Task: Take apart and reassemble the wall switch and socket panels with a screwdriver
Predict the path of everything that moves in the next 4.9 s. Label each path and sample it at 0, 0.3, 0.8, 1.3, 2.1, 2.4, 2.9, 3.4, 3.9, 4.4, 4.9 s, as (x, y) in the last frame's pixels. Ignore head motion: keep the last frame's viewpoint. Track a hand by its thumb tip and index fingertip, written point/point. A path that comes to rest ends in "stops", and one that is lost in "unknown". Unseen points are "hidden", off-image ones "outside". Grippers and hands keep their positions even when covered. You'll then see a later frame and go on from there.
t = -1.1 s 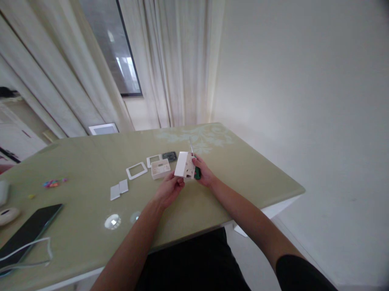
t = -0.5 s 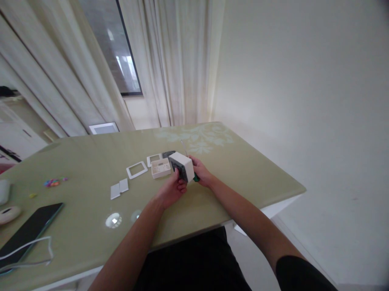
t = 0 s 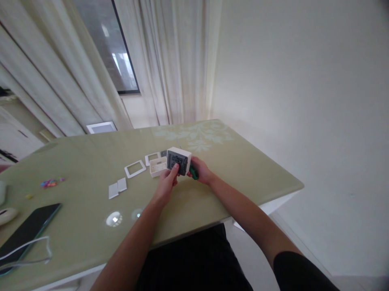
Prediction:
white switch box with dark gray mechanism: (179, 162) (181, 161) (184, 160) (180, 161) (176, 163) (176, 163) (177, 164) (175, 173) (172, 176) stops
green-handled screwdriver: (193, 171) (193, 173) (194, 173) (193, 172) (193, 162) (195, 159) (197, 159) (188, 162) (186, 166) stops
left hand: (177, 163)/(175, 176) (182, 167)/(177, 178) (191, 177)/(174, 170) (188, 174)/(168, 161) (169, 164)/(166, 155) (167, 165)/(170, 157) (168, 167)/(170, 155) (162, 160)/(174, 161) (148, 169)/(151, 162) (145, 172)/(135, 166) (149, 163)/(145, 161)
right hand: (187, 155)/(180, 159) (193, 152)/(181, 161) (199, 146)/(178, 155) (193, 150)/(177, 160) (190, 159)/(179, 154) (190, 159)/(180, 154) (190, 160)/(183, 156) (185, 189)/(176, 155) (181, 193)/(178, 161) stops

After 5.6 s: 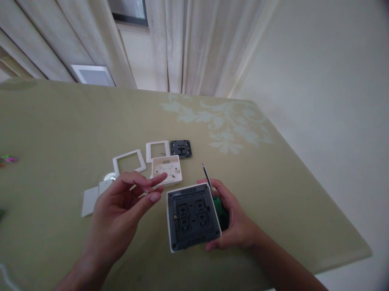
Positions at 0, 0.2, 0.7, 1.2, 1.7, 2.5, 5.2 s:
white switch box with dark gray mechanism: (193, 217) (192, 218) (186, 213) (183, 214) (182, 215) (181, 215) (187, 192)
green-handled screwdriver: (215, 198) (215, 199) (207, 199) (205, 200) (204, 200) (203, 201) (184, 203)
left hand: (158, 191)/(146, 189) (161, 197)/(152, 195) (177, 214)/(184, 215) (180, 214)/(188, 214) (182, 216)/(190, 215) (184, 216)/(194, 218) (173, 176)/(173, 182)
right hand: (210, 265)/(201, 184) (209, 266)/(200, 184) (197, 260)/(194, 185) (194, 258)/(192, 186) (192, 256)/(192, 186) (191, 250)/(191, 187) (184, 215)/(175, 181)

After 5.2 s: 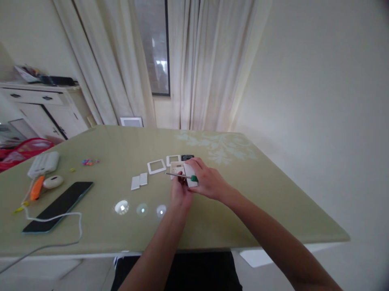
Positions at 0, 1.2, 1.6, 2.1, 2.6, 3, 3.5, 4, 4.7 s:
white switch box with dark gray mechanism: (191, 174) (183, 188) (180, 193) stops
green-handled screwdriver: (189, 177) (197, 183) (202, 172) (210, 174) stops
left hand: (183, 169)/(183, 171) (183, 175)/(182, 176) (181, 177)/(183, 178) (181, 185)/(186, 182) (182, 191)/(189, 188) (189, 182)/(195, 188) (189, 195)/(191, 196) (187, 193)/(191, 194) (187, 192)/(193, 193)
right hand: (189, 186)/(184, 164) (185, 201)/(190, 178) (192, 179)/(193, 170) (201, 174)/(201, 171) stops

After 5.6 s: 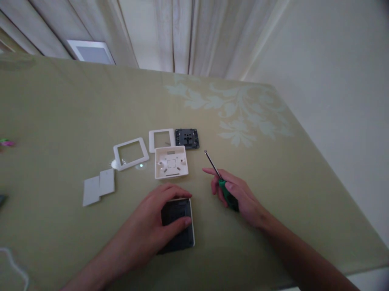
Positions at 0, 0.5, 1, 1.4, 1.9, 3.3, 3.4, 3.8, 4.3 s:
white switch box with dark gray mechanism: (174, 224) (173, 219) (177, 216) stops
green-handled screwdriver: (222, 183) (226, 155) (225, 183) (225, 208) stops
left hand: (187, 214)/(190, 198) (185, 207)/(186, 191) (185, 224)/(190, 188) (186, 221)/(190, 187) (186, 221)/(190, 188) (187, 224)/(190, 188) (187, 224)/(190, 188) (188, 224)/(191, 188) (185, 225)/(193, 213)
right hand: (222, 180)/(204, 169) (228, 165)/(227, 138) unknown

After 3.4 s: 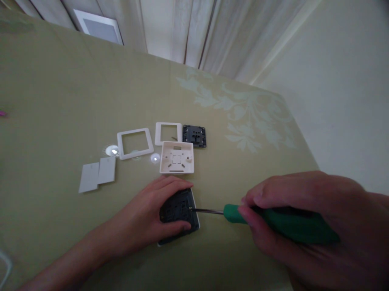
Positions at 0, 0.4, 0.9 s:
left hand: (187, 223)/(194, 187) (188, 224)/(195, 188) (186, 225)/(195, 214)

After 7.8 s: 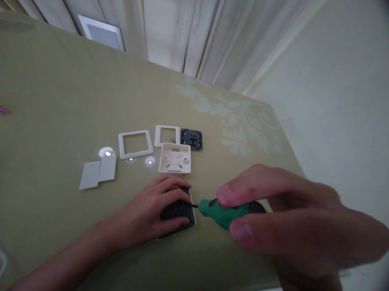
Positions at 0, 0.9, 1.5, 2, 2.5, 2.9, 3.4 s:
green-handled screwdriver: hidden (213, 245) (215, 257) (223, 230) (239, 158) (227, 157) (229, 158)
white switch rocker cover: (90, 175) (90, 175) (90, 175) (90, 175) (90, 175) (92, 173) (172, 224)
left hand: (185, 219)/(191, 205) (188, 215)/(190, 200) (192, 217)/(191, 200) (192, 217)/(190, 200) (185, 207)/(183, 186) (111, 181)/(110, 159) (170, 231)/(173, 209)

